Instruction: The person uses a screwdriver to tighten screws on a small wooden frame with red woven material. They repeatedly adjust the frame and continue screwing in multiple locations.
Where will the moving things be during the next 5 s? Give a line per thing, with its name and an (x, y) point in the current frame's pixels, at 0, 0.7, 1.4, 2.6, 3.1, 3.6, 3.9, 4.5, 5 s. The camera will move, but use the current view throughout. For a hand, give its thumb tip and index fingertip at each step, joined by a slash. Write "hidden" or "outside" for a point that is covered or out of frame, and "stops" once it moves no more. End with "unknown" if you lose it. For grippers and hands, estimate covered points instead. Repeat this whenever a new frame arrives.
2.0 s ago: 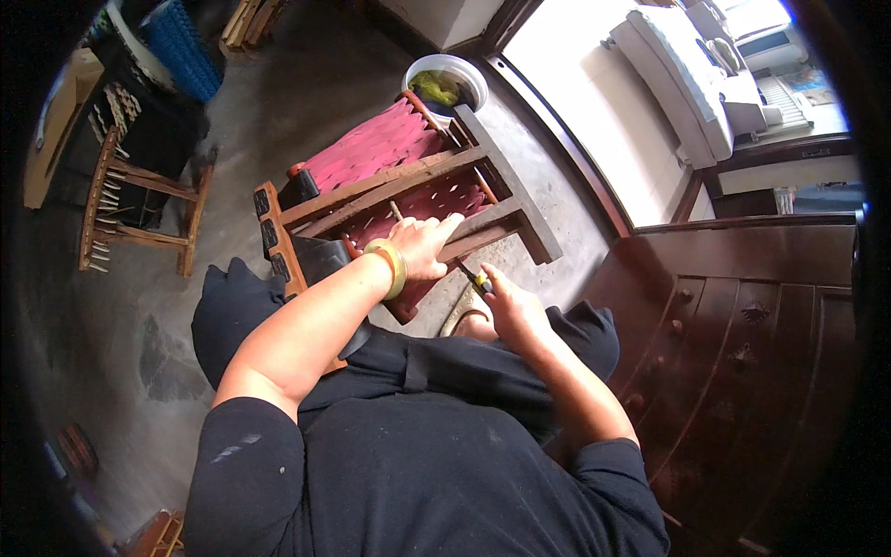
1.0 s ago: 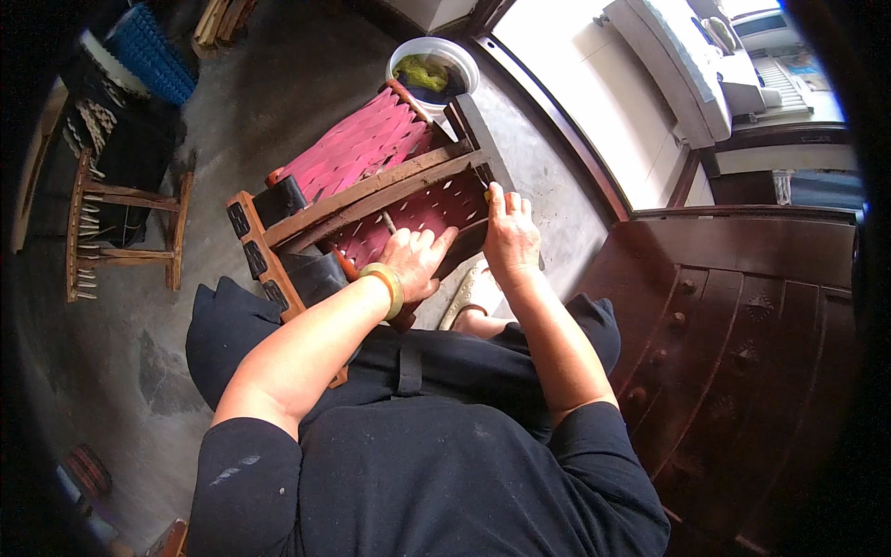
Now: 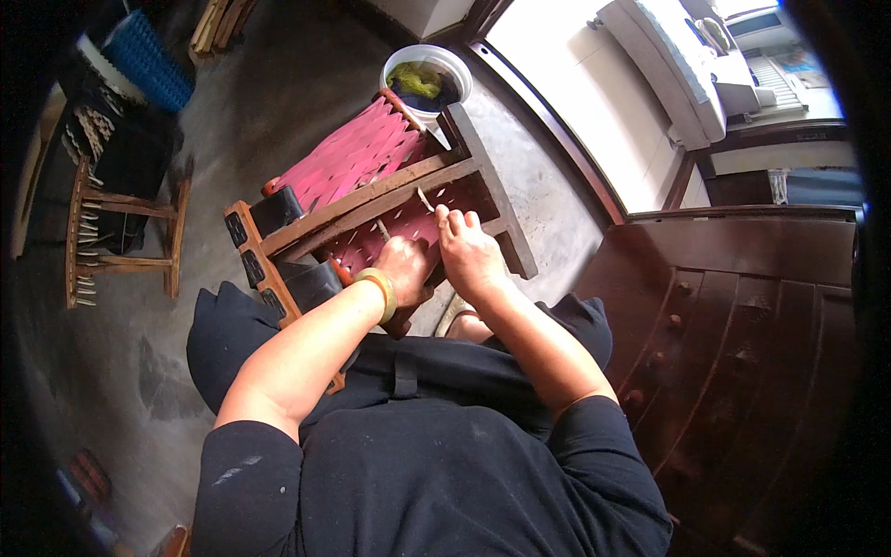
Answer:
yellow and black handled tool: (437, 216) (489, 193) (449, 208) (481, 208) (488, 205) (488, 199) (461, 206) (448, 215) (477, 207)
left hand: (426, 287)/(431, 254) (432, 285)/(446, 237) (430, 284)/(443, 242) (429, 283)/(447, 232) (430, 285)/(447, 234) (428, 286)/(445, 235) (431, 284)/(448, 232) (429, 282)/(435, 248) (428, 286)/(445, 234)
right hand: (453, 241)/(445, 206) (487, 212)/(491, 180) (461, 230)/(459, 197) (484, 230)/(488, 196) (492, 226)/(495, 195) (490, 218)/(497, 189) (467, 230)/(469, 201) (455, 240)/(455, 209) (481, 231)/(484, 200)

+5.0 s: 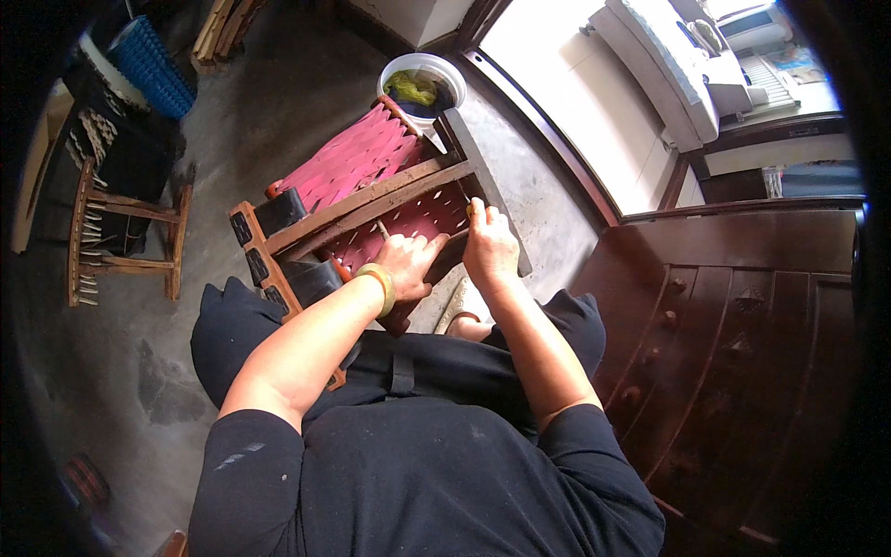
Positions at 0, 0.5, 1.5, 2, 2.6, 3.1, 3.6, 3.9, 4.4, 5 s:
yellow and black handled tool: (472, 207) (472, 208) (475, 207) (473, 208) (455, 212) (458, 211) (463, 213) (476, 228) (475, 236) (482, 239)
left hand: (425, 285)/(442, 235) (426, 285)/(441, 235) (425, 285)/(440, 236) (425, 284)/(440, 236) (424, 284)/(440, 236) (424, 284)/(440, 235) (426, 283)/(442, 234) (425, 281)/(442, 232) (425, 282)/(438, 235) (367, 316)/(357, 275)
right hand: (476, 231)/(478, 200) (474, 230)/(478, 199) (479, 228)/(481, 200) (477, 227)/(480, 200) (467, 237)/(461, 208) (468, 234)/(465, 205) (470, 232)/(466, 206) (482, 246)/(481, 218) (480, 254)/(481, 225) (485, 254)/(489, 224)

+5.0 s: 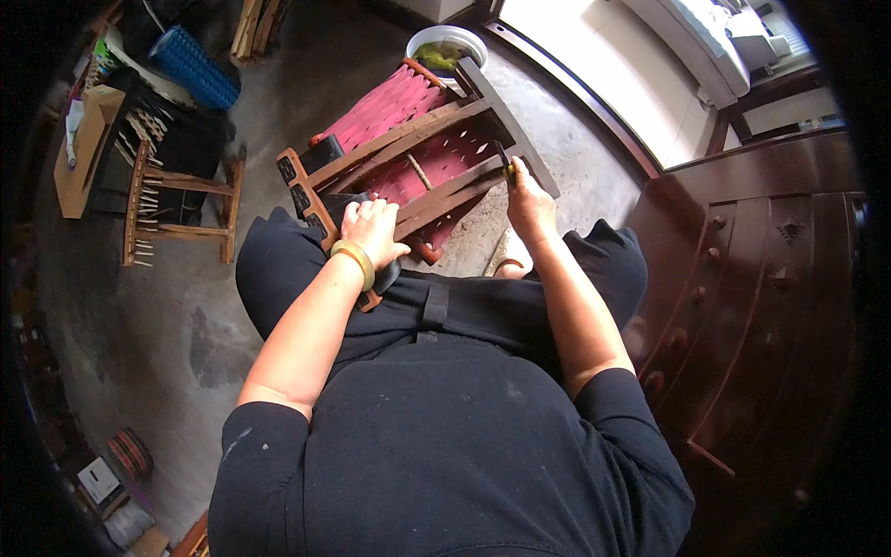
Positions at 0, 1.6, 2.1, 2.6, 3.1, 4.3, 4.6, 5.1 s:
wooden folding stool frame: (415, 175) (415, 173) (414, 174) (415, 180) (415, 180) (417, 180) (420, 180) (432, 182)
yellow and black handled tool: (510, 171) (521, 164) (510, 136) (457, 139) (461, 136) (519, 122) (509, 158) (500, 143)
left hand: (404, 249)/(393, 211) (406, 244)/(400, 199) (404, 187)/(382, 148) (400, 163)/(372, 133) (403, 162)/(371, 149) (395, 176)/(377, 146) (387, 177)/(375, 147) (399, 187)/(378, 158)
right hand: (514, 186)/(514, 157) (526, 179)/(528, 174) (506, 146)/(518, 144) (468, 148)/(472, 146) (475, 141)/(480, 142) (509, 126)/(526, 138) (500, 162)/(519, 168) (491, 129)/(504, 134)

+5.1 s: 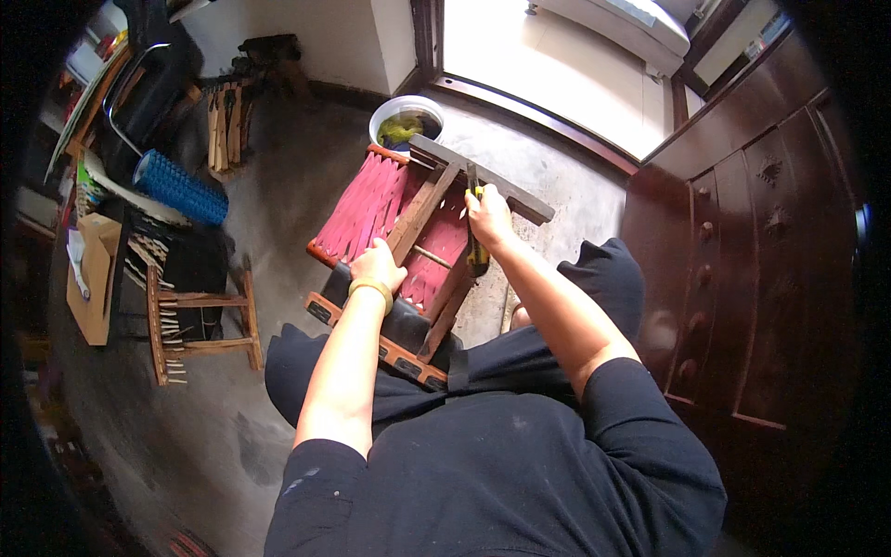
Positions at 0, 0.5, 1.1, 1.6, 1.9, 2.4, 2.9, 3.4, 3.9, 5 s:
yellow and black handled tool: (477, 203) (482, 168) (471, 172) (469, 174) (463, 189) (475, 185) (477, 183) (472, 192) (460, 209) (462, 194)
right hand: (466, 193)/(479, 193) (475, 176)/(484, 172) (474, 175)/(476, 174) (471, 186)/(473, 182) (470, 197)/(472, 191) (481, 194)/(483, 190) (482, 191)/(485, 187) (477, 200)/(479, 197) (466, 214)/(470, 210) (467, 204)/(470, 199)

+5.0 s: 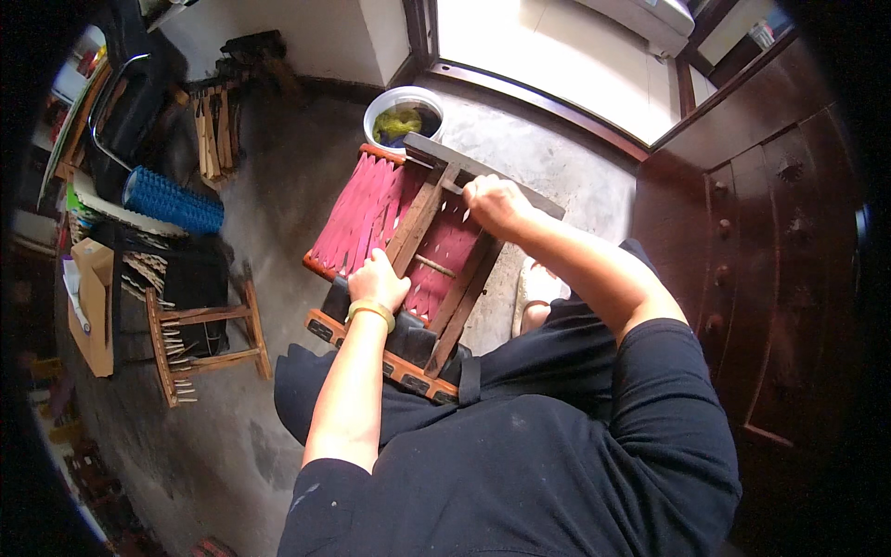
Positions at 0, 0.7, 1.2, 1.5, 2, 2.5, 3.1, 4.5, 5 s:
yellow and black handled tool: (466, 194) (468, 203) (480, 188) (462, 217) (478, 186) (476, 183) (474, 189) (462, 251) (471, 255)
right hand: (473, 203)/(475, 199) (476, 209)/(478, 203) (485, 197)/(488, 193) (473, 224)/(475, 219) (480, 199)/(484, 195) (483, 193)/(486, 189) (479, 202)/(482, 198) (464, 262)/(476, 256) (481, 265)/(486, 260)

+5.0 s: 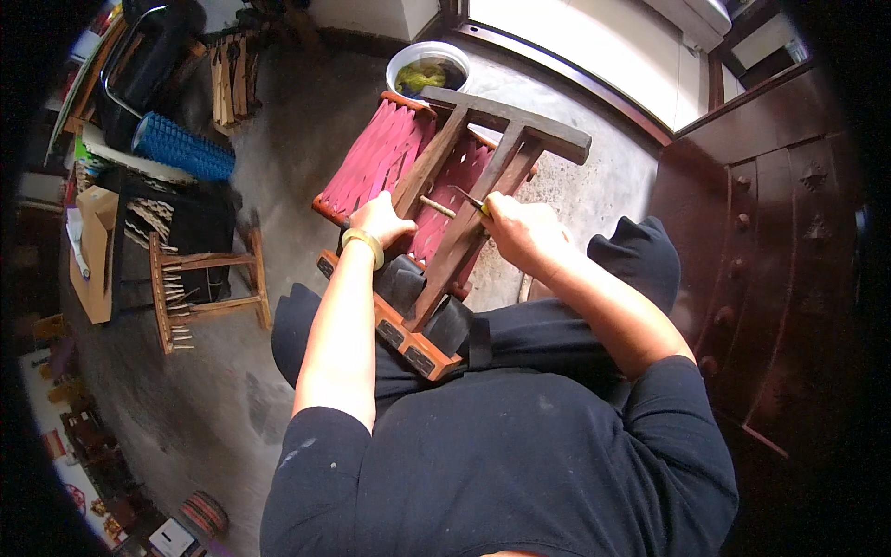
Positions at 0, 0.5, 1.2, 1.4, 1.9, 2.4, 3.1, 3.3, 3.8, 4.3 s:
yellow and black handled tool: (483, 207) (501, 222) (530, 226) (508, 238) (498, 245) (505, 246) (485, 245) (487, 241) (529, 185) (549, 164)
left hand: (414, 228)/(387, 205) (412, 223)/(387, 200) (453, 288)/(430, 264) (453, 290)/(430, 264) (442, 287)/(428, 265) (427, 288)/(424, 278) (466, 286)/(435, 260) (470, 283)/(436, 259) (466, 278)/(437, 256) (465, 278)/(441, 254)
right hand: (492, 219)/(498, 214) (504, 235)/(515, 227) (534, 238)/(541, 233) (510, 251)/(521, 245) (501, 255)/(514, 249) (508, 258)/(521, 252) (488, 255)/(503, 249) (494, 247)/(505, 244) (531, 192)/(539, 192) (545, 169)/(556, 169)

